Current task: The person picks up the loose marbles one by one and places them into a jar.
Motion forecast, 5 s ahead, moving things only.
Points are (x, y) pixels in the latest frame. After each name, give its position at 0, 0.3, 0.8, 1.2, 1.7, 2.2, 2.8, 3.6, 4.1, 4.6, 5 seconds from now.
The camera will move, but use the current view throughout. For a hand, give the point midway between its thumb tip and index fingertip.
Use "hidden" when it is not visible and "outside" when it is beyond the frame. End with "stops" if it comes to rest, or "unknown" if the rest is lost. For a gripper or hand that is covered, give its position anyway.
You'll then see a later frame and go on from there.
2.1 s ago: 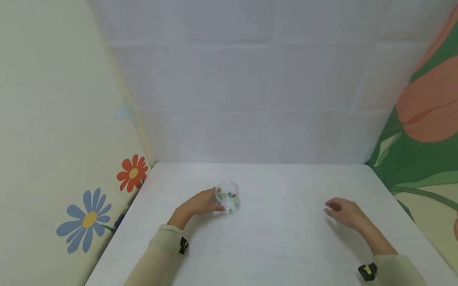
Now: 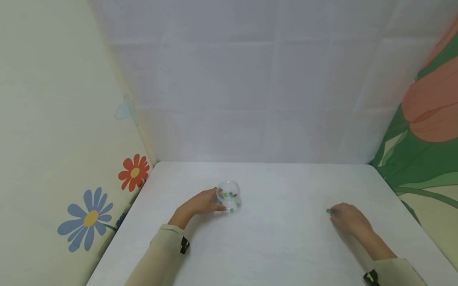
dark blue glass marble: (334, 213) (334, 213) (332, 212) (325, 211) (316, 211) (310, 208) (299, 205) (288, 202) (281, 201) (274, 197) (269, 194)
right hand: (325, 214) (324, 214) (323, 215) (316, 215) (308, 211) (301, 208) (291, 206) (279, 203) (273, 200) (267, 198) (262, 195)

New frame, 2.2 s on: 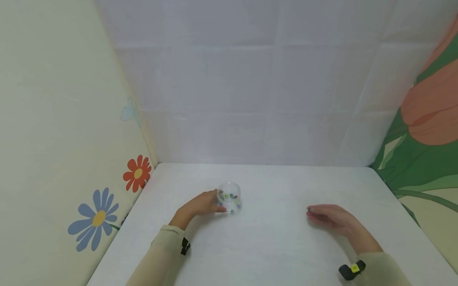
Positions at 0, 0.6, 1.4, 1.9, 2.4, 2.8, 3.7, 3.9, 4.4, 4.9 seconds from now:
dark blue glass marble: (309, 209) (299, 206) (288, 203) (281, 202) (274, 198) (269, 195) (258, 189) (256, 188) (250, 186) (242, 185)
right hand: (301, 210) (291, 208) (279, 204) (273, 202) (267, 199) (262, 196) (251, 190) (248, 188) (242, 186) (234, 186)

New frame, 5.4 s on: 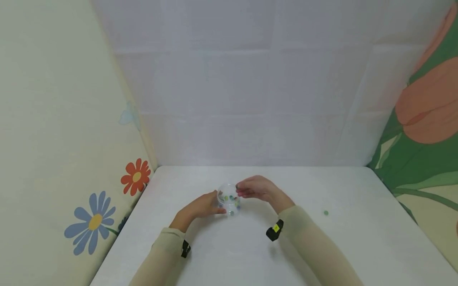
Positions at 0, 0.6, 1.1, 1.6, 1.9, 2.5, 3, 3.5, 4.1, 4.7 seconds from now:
right hand: (229, 186) (227, 187) (230, 186) (241, 186) (248, 188) (260, 195) (275, 205) (297, 210) (311, 212) (315, 213)

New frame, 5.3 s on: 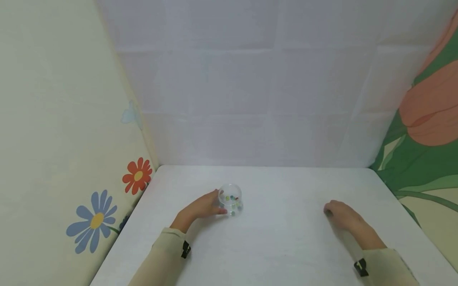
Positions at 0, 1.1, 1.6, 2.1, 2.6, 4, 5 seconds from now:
green glass marble: (328, 213) hidden hidden (307, 212) (297, 207) (272, 198) (259, 192)
right hand: (321, 213) (317, 214) (310, 215) (300, 213) (289, 207) (264, 197) (252, 193)

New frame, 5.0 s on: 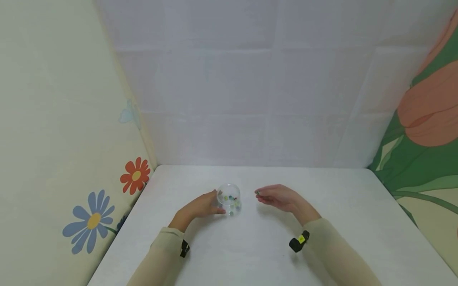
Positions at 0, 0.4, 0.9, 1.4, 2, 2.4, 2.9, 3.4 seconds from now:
green glass marble: (257, 192) (252, 190) (245, 188) (240, 188) (236, 188) hidden hidden hidden
right hand: (250, 194) (245, 192) (238, 190) (233, 189) (230, 189) (231, 189) (235, 190) (243, 191)

